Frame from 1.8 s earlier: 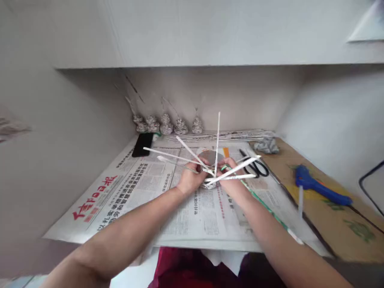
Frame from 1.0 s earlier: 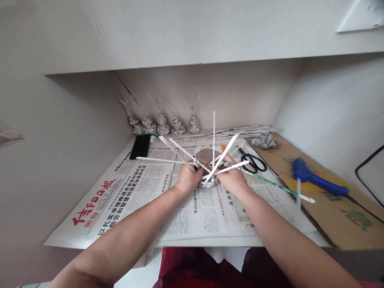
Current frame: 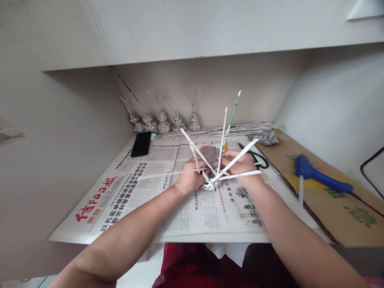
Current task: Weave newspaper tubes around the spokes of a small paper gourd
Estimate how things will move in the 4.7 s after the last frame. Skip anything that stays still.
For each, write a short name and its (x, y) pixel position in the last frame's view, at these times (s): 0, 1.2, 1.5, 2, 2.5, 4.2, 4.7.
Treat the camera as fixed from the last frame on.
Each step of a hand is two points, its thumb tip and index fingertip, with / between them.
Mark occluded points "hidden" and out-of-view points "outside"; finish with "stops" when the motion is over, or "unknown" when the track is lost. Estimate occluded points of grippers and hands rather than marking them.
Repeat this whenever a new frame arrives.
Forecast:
woven paper gourd with spokes: (209, 182) (210, 183) (208, 183) (203, 173) (202, 172) (196, 168) (202, 178)
blue hot glue gun: (316, 174) (316, 174) (316, 174) (316, 174) (316, 174) (311, 169) (259, 191)
left hand: (209, 169)/(216, 169) (210, 169)/(210, 166) (211, 169)/(211, 168) (207, 161)/(203, 160) (205, 161)/(203, 159) (201, 159)/(201, 157) (210, 168)/(210, 166)

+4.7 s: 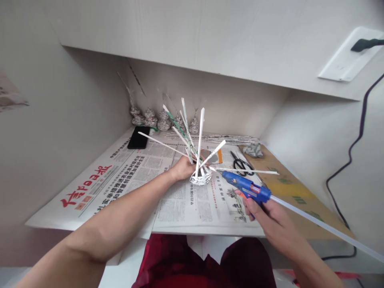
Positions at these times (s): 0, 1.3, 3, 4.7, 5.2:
woven paper gourd with spokes: (200, 176) (201, 180) (163, 134) hidden (159, 136)
blue hot glue gun: (249, 190) (243, 193) (262, 165) stops
left hand: (209, 167)/(208, 166) (210, 172)/(210, 171) (155, 129)/(156, 129) unknown
right hand: (248, 201)/(244, 206) (241, 203)/(240, 208) (244, 162)/(239, 159) (189, 138)/(188, 138) (188, 137)/(187, 135)

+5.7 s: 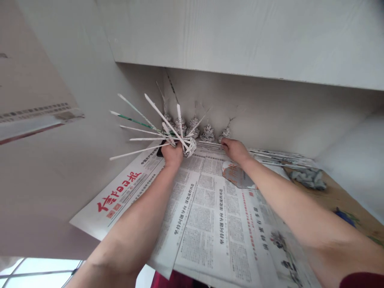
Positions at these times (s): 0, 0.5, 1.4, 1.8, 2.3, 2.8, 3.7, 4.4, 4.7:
woven paper gourd with spokes: (188, 146) (190, 146) (192, 148) (192, 147) (197, 150) (200, 153) (205, 158) (208, 162) (208, 162)
long rolled newspaper tube: hidden (266, 152) hidden hidden (282, 154) (300, 164) (308, 171) (309, 181) (309, 189)
left hand: (180, 140)/(181, 139) (182, 140)/(183, 139) (183, 140)/(184, 140) (184, 140)/(184, 140) (190, 143)/(192, 140) (195, 144)/(197, 142) (198, 149)/(203, 146) (203, 153)/(208, 150) (203, 153)/(208, 150)
right hand: (223, 146)/(221, 146) (228, 141)/(225, 141) (222, 147)/(222, 146) (219, 155)/(219, 155) (226, 146)/(221, 143) (232, 151)/(226, 148) (229, 156)/(227, 158) (227, 159)/(226, 162) (225, 159)/(225, 163)

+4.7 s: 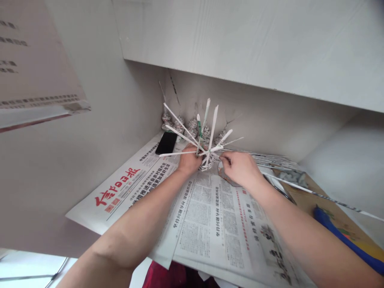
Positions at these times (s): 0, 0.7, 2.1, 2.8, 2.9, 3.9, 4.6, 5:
woven paper gourd with spokes: (206, 161) (210, 168) (213, 178) (213, 180) (213, 181) (218, 185) stops
long rolled newspaper tube: (294, 185) (295, 204) (302, 212) (311, 215) (310, 212) (309, 208) (306, 206) (303, 204)
left hand: (202, 152)/(206, 150) (205, 161)/(211, 159) (213, 170)/(214, 168) (212, 172)/(215, 171) (213, 170)/(216, 171) (219, 173)/(218, 173) (220, 182)/(224, 176) (224, 180)/(222, 177)
right hand: (223, 158)/(222, 162) (220, 162)/(213, 160) (224, 174)/(222, 175) (217, 178)/(218, 173) (221, 172)/(221, 169) (224, 175)/(224, 173) (224, 179)/(223, 173) (223, 179)/(222, 175)

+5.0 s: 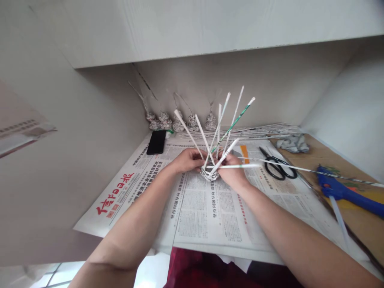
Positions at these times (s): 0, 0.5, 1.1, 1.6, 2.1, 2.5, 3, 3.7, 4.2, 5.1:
long rolled newspaper tube: (297, 168) (300, 169) (304, 171) (302, 170) (304, 171) (303, 171) (300, 170) (299, 170) (298, 166) (282, 157)
left hand: (212, 164)/(212, 161) (208, 160)/(208, 161) (212, 160)/(209, 159) (210, 160)/(211, 157) (211, 162)/(212, 157) (212, 161)/(212, 157) (211, 160)/(211, 157) (209, 160)/(211, 156) (210, 160)/(210, 160) (206, 158)/(208, 156)
right hand: (215, 162)/(213, 159) (213, 160)/(213, 160) (214, 162)/(213, 161) (217, 158)/(217, 158) (219, 155)/(220, 155) (219, 155)/(220, 152) (218, 156)/(219, 154) (216, 161)/(215, 157) stops

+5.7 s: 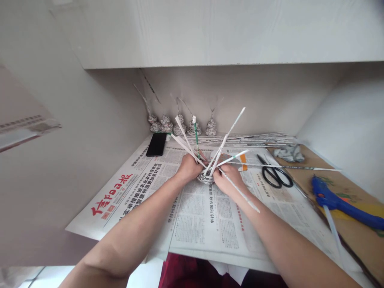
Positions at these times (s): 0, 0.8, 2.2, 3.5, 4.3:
long rolled newspaper tube: (281, 166) (301, 146) (299, 144) (289, 182) (287, 175)
right hand: (215, 168)/(211, 170) (218, 165)/(216, 161) (214, 159)/(214, 159) (213, 167)/(209, 159) (212, 169)/(210, 164)

